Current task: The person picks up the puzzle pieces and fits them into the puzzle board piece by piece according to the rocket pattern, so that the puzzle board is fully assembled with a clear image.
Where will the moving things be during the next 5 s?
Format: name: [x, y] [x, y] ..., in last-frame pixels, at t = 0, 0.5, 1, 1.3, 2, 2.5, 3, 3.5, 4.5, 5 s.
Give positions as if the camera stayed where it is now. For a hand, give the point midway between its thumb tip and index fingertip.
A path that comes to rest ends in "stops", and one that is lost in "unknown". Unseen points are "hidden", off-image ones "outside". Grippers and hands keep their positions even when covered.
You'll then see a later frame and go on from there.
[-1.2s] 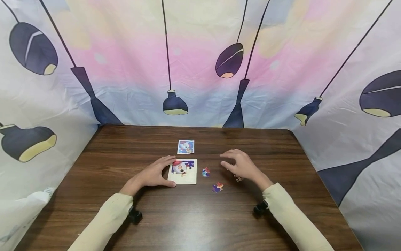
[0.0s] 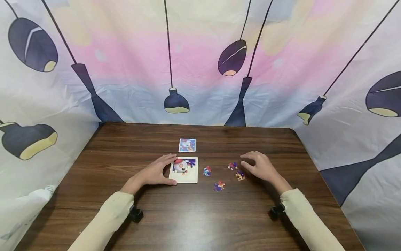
purple, red and white puzzle piece: [233, 166] [233, 166] [233, 166] [233, 167] [232, 164] [231, 164] [230, 161] [220, 161] [194, 166] [191, 168]
right hand: [236, 160] [238, 162] [234, 164] [230, 164] [230, 163] [229, 165] [228, 163] [218, 163] [190, 168] [187, 170]

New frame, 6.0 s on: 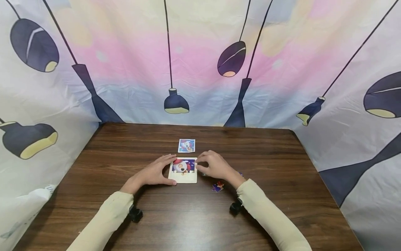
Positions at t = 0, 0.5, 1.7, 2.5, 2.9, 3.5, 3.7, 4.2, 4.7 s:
light blue and red puzzle piece: [206, 172] [206, 172] [206, 172] [197, 169] [186, 171] [176, 174] [175, 176] stops
right hand: [191, 166] [202, 166] [203, 174] [194, 171] [183, 172] [173, 175] stops

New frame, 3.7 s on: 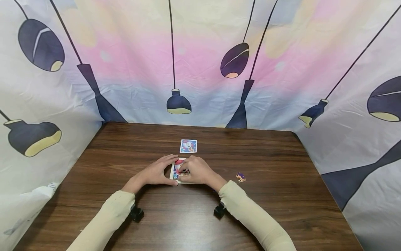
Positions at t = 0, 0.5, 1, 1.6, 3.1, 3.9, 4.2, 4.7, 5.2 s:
indigo and orange puzzle piece: [219, 188] [219, 188] [219, 188] [219, 188] [219, 185] [206, 177] [196, 175] [185, 176] [183, 177]
right hand: [174, 176] [173, 175] [172, 174] [197, 170] [214, 187] [202, 179] [192, 177] [181, 177] [180, 177]

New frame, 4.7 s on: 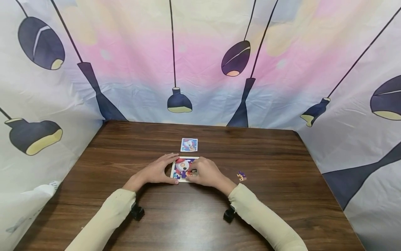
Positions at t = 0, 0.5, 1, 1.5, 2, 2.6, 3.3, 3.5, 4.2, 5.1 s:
yellow and purple puzzle piece: [242, 176] [242, 176] [242, 176] [242, 176] [242, 176] [242, 176] [241, 176] [241, 176] [239, 175] [216, 170]
right hand: [182, 176] [181, 176] [181, 176] [199, 166] [225, 167] [238, 171] [238, 176] [238, 176] [236, 176] [213, 172]

